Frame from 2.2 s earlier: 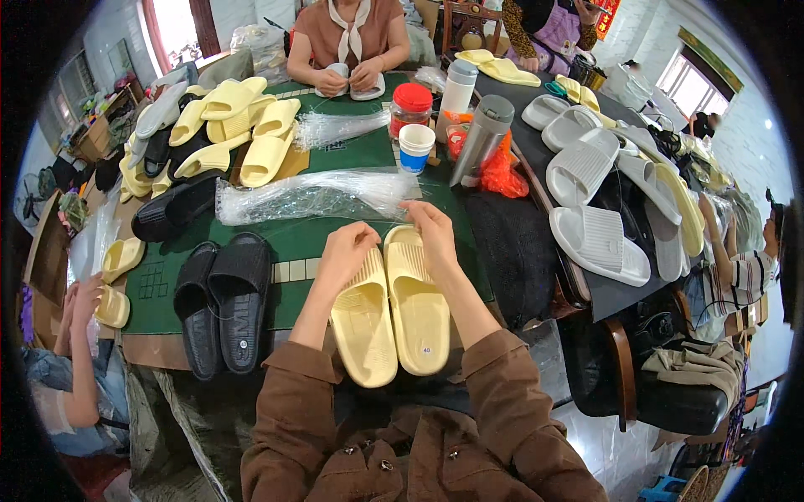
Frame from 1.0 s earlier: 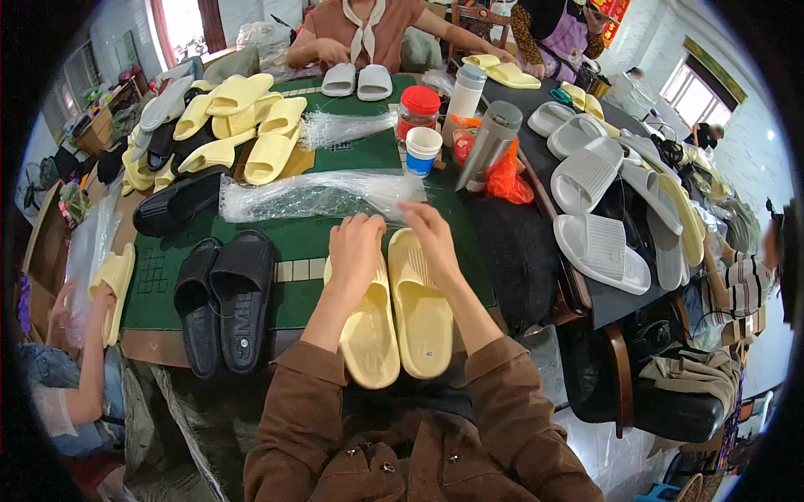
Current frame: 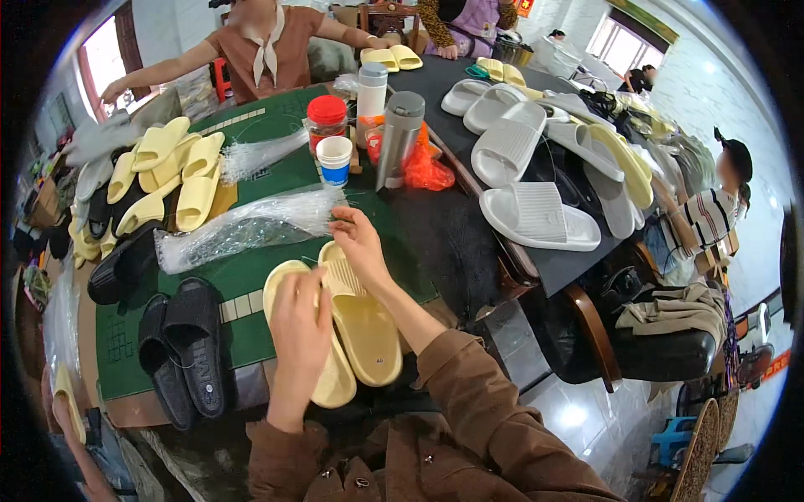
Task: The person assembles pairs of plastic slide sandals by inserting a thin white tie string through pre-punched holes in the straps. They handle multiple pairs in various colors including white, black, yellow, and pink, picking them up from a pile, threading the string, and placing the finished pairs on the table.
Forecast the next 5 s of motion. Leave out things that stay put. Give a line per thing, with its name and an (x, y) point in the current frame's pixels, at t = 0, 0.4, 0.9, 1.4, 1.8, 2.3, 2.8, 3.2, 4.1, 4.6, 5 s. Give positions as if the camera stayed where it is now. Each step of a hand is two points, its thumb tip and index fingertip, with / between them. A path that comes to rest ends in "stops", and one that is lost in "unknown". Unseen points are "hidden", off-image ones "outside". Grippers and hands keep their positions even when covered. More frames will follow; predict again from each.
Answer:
pair of yellow slide sandals: (335, 321) (328, 318) (280, 335) (210, 345) (177, 346) (168, 347) stops
pair of light grey slide sandals: (524, 182) (524, 182) (524, 182) (524, 182) (511, 171) (518, 178) (511, 211) (349, 310) (322, 318) (326, 327) (326, 328)
left hand: (326, 296)/(320, 272) (357, 338)/(335, 310) (291, 352)/(276, 333) (212, 360)/(203, 340) (177, 358)/(170, 341) (175, 356)/(161, 337) (232, 362)/(226, 344) (257, 362)/(250, 336) (266, 351)/(255, 314) (266, 341)/(263, 302) (276, 336)/(265, 302)
right hand: (335, 228)/(334, 212) (370, 209)/(360, 204) (585, 193)/(592, 175) (539, 184)/(544, 138) (526, 163)/(507, 142) (533, 180)/(535, 168) (542, 193)/(546, 187) (376, 288)/(377, 277) (374, 276)/(367, 244) (380, 307)/(380, 272) (411, 292)/(400, 265)

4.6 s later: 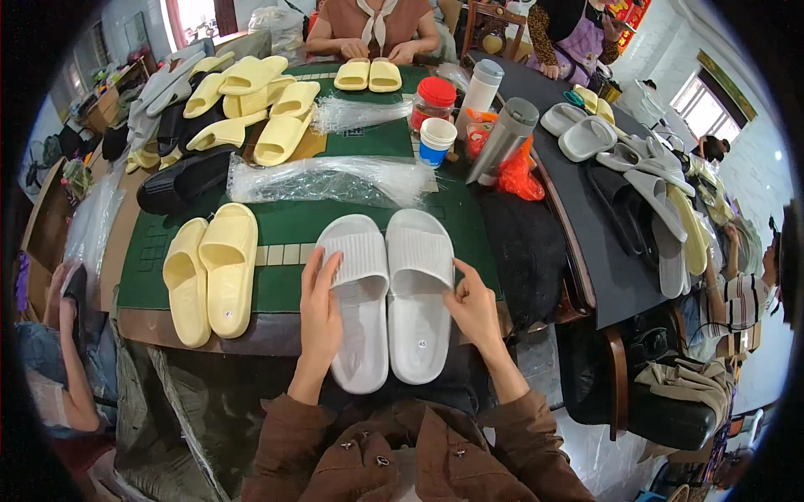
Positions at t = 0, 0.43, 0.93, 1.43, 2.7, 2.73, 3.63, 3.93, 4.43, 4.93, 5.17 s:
thin white tie string: hidden (486, 311) (483, 318) (457, 313) (390, 290) (391, 289) (393, 281) (406, 270) (390, 236) (380, 229) (385, 223)
left hand: (325, 293)/(337, 254) (338, 291)/(339, 255) (429, 386)/(466, 372) (333, 327)/(356, 312) (388, 321)/(356, 282) (393, 322)/(358, 281) (401, 284)/(380, 276) (400, 288)/(383, 285) (404, 280)/(379, 277) (404, 279)/(381, 278) (404, 287)/(378, 275)
right hand: (447, 293)/(456, 259) (483, 287)/(477, 258) (539, 271)/(521, 257) (528, 296)/(522, 278) (414, 305)/(416, 278) (414, 303)/(415, 278) (401, 277)/(401, 278) (426, 262)/(422, 258) (393, 221)/(397, 217) (375, 215)/(369, 214) (386, 207)/(380, 207)

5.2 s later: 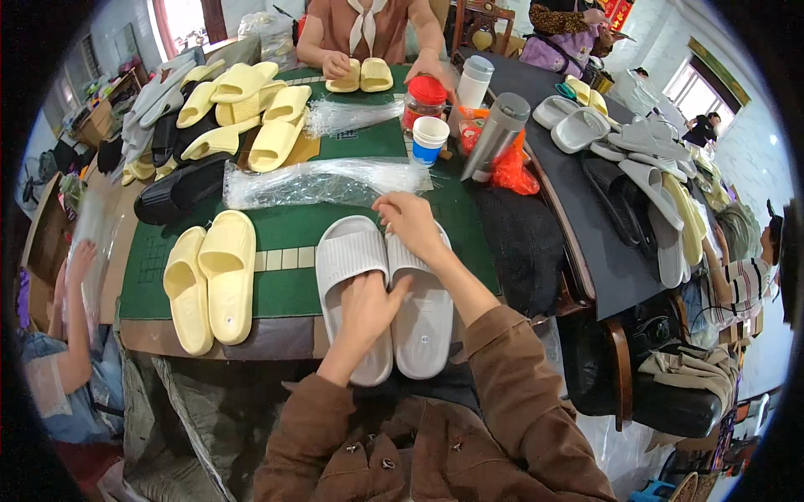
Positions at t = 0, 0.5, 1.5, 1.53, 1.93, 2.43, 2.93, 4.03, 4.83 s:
thin white tie string: hidden hidden hidden hidden hidden hidden hidden (397, 190) (540, 230)
left hand: (403, 286)/(376, 275) (354, 227)/(369, 192) (373, 214)/(375, 214) (372, 214)/(373, 214) (371, 217)/(372, 216) (373, 219)/(372, 218) (373, 219)/(373, 216) (381, 225)/(381, 218) (365, 224)/(373, 218)
right hand: (381, 207)/(375, 208) (387, 204)/(379, 203) (388, 212)/(388, 208) (387, 212)/(387, 208) (386, 213)/(384, 209) (383, 218)/(382, 211) (381, 212)/(380, 206) (433, 179)/(426, 181) (548, 192)/(541, 191)

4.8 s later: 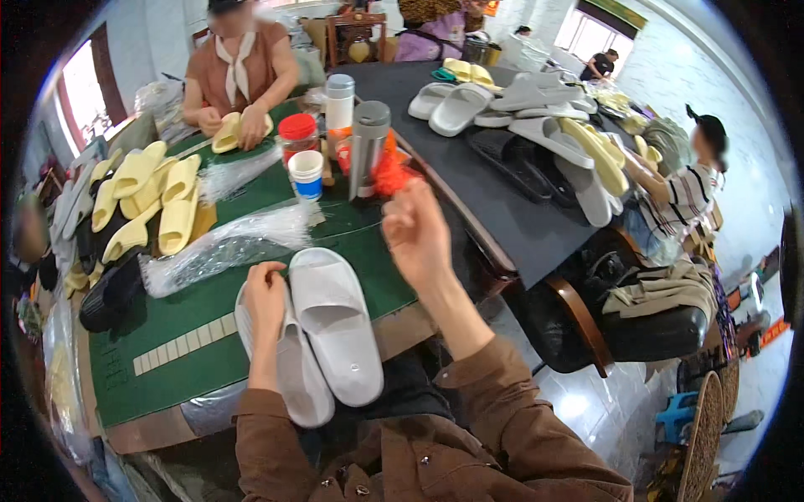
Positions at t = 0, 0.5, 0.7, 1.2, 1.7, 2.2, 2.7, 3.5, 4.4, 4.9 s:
pair of light grey slide sandals: (569, 161) (569, 161) (569, 161) (559, 145) (543, 150) (551, 126) (561, 96) (510, 180) (490, 198) (482, 205)
thin white tie string: (443, 222) (516, 221) (527, 210) (520, 218) (511, 227) (502, 237) (495, 235) hidden hidden hidden
left hand: (275, 274)/(280, 265) (277, 271)/(283, 266) (277, 272)/(283, 267) (278, 271)/(284, 268) (277, 272)/(284, 268) (279, 272)/(285, 268) (278, 272)/(284, 267) (262, 267)/(270, 260) (316, 366)/(312, 344) (340, 359)/(327, 321)
right hand: (424, 187)/(417, 189) (596, 176)/(595, 179) (591, 155)/(591, 165) (590, 158)/(590, 161) (584, 180)/(580, 171) (607, 160)/(601, 152) (622, 145)/(618, 136) (602, 226)/(594, 208) (531, 201)/(531, 161) (497, 203)/(489, 164)

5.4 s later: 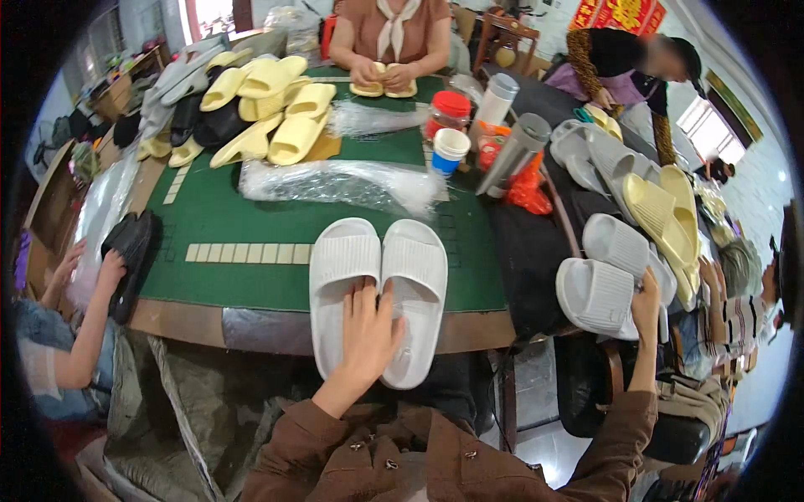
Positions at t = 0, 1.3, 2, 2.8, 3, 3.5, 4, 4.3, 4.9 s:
pair of light grey slide sandals: (378, 300) (171, 256) stops
pair of light grey slide sandals: (612, 279) (388, 291) (384, 295) (401, 297) stops
thin white tie string: hidden hidden hidden hidden hidden (402, 216) (335, 240) (352, 224) (321, 284)
left hand: (397, 318)/(385, 281) (286, 265)/(282, 237) (352, 273)/(349, 247) (343, 275)/(347, 247) (342, 277)/(345, 247) (343, 279)/(345, 249) (374, 289)/(373, 256) (373, 287)/(370, 254) (271, 244)/(279, 231)
right hand: (626, 283)/(631, 263) (390, 291)/(403, 280) (434, 288)/(442, 257) outside (625, 11)/outside (447, 213)/(441, 212) (438, 216)/(437, 215) (434, 210)/(429, 205) (431, 338)/(431, 343)

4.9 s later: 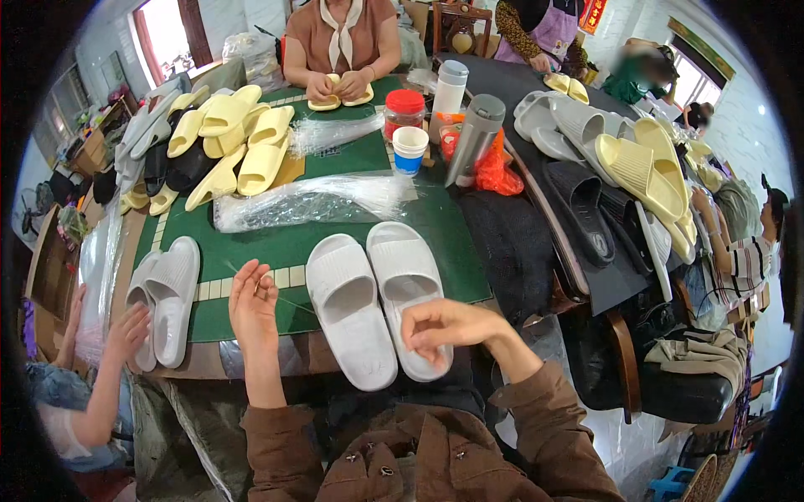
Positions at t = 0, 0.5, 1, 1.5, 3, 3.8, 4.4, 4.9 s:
pair of light grey slide sandals: (379, 305) (379, 305) (379, 305) (379, 305) (174, 313) stops
pair of black slide sandals: (594, 212) (594, 212) (594, 212) (594, 212) (581, 211) (559, 260) (385, 297) (391, 292)
thin white tie string: (301, 305) (378, 315) (374, 318) (390, 303) hidden hidden hidden hidden
left hand: (252, 274)/(258, 260) (375, 329)/(394, 338) (380, 336)/(395, 341) (363, 334)/(363, 310) (169, 307)/(162, 308) (165, 314)/(145, 307) (308, 325)/(299, 295) (410, 327)/(408, 290)
right hand: (414, 341)/(415, 346) (386, 307)/(382, 311) (380, 313)/(374, 314) (401, 298)/(396, 294) (590, 206)/(615, 214) (584, 250)/(589, 257) (392, 295)/(400, 287) (636, 250)/(622, 248)

